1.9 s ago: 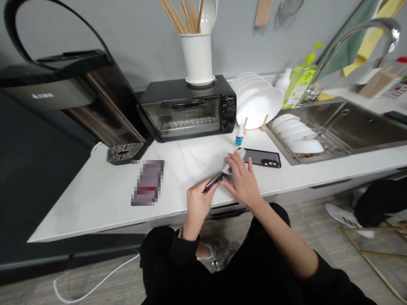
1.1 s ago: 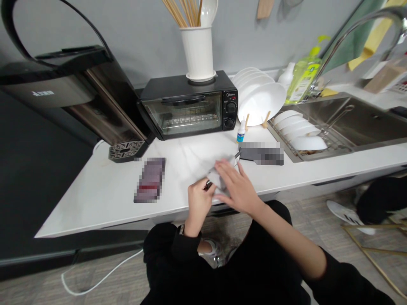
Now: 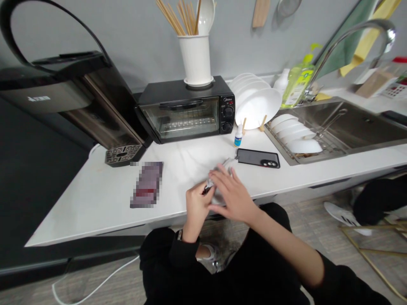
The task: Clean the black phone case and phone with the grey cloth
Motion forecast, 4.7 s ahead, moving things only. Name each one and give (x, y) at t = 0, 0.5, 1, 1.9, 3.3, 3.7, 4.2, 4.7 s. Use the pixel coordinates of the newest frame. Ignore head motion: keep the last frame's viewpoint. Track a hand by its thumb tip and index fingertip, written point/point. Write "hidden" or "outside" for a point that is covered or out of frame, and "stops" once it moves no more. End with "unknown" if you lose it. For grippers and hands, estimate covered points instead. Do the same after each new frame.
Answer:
black phone: (210, 186) hidden hidden (205, 180) hidden (211, 158) (207, 173) (209, 173)
grey cloth: (216, 179) (204, 181) (213, 186) (218, 174) (219, 156) (215, 164) (216, 188) (218, 187)
right hand: (210, 204)/(211, 172) (203, 211)/(202, 179) (207, 203)/(206, 174) (207, 190)/(205, 168) (203, 172)/(201, 152) (217, 176)/(212, 152) (204, 236)/(202, 187) (202, 244)/(203, 186)

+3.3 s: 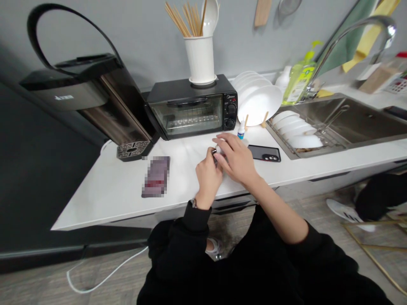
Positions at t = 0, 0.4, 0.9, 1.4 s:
black phone: hidden (215, 153) (211, 166) (213, 167)
grey cloth: (223, 149) (219, 157) (220, 179) (221, 178)
right hand: (208, 164)/(206, 146) (221, 167)/(216, 146) (210, 221)/(207, 178) (208, 228)/(208, 178)

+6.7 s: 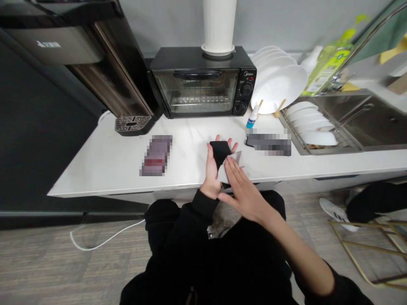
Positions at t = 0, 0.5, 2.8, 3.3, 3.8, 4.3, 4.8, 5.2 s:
black phone: (221, 156) (219, 164) (224, 150) (224, 155) (212, 165) (198, 177) (209, 181) (214, 168)
grey cloth: (229, 169) (224, 147) (225, 169) (228, 178) (220, 157) (219, 154) (204, 147) (204, 147)
black phone case: (268, 144) (268, 144) (268, 144) (268, 144) (268, 144) (268, 144) (262, 148) (236, 152)
right hand: (215, 194)/(224, 159) (206, 167)/(216, 141) (210, 207)/(220, 165) (208, 219)/(222, 174) (205, 189)/(209, 161) (232, 166)/(226, 144) (240, 166)/(237, 157) (231, 182)/(226, 167)

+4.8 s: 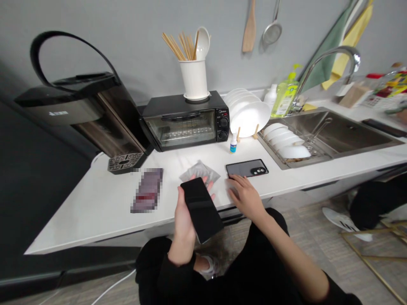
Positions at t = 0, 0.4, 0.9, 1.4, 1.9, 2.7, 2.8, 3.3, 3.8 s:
black phone: (202, 209) (206, 196) (217, 183) (220, 184) (220, 183) (223, 184) (224, 185) (224, 191) (224, 184)
black phone case: (247, 169) (223, 177) (226, 178) (225, 178) (221, 184) (225, 185) (226, 187) (226, 193) (225, 186)
left hand: (181, 186)/(192, 176) (189, 173)/(201, 167) (220, 160)/(221, 169) (222, 181)/(219, 169) (225, 199)/(226, 184) (229, 202)/(231, 188) (229, 203)/(232, 190) (224, 209)/(231, 195) (215, 192)/(213, 187)
right hand: (230, 189)/(226, 180) (223, 207)/(216, 193) (235, 175)/(229, 158) (233, 171)/(226, 164) (234, 171)/(229, 168) (230, 165)/(231, 169) (230, 165)/(231, 169) (227, 167)/(229, 173) (235, 160)/(231, 162)

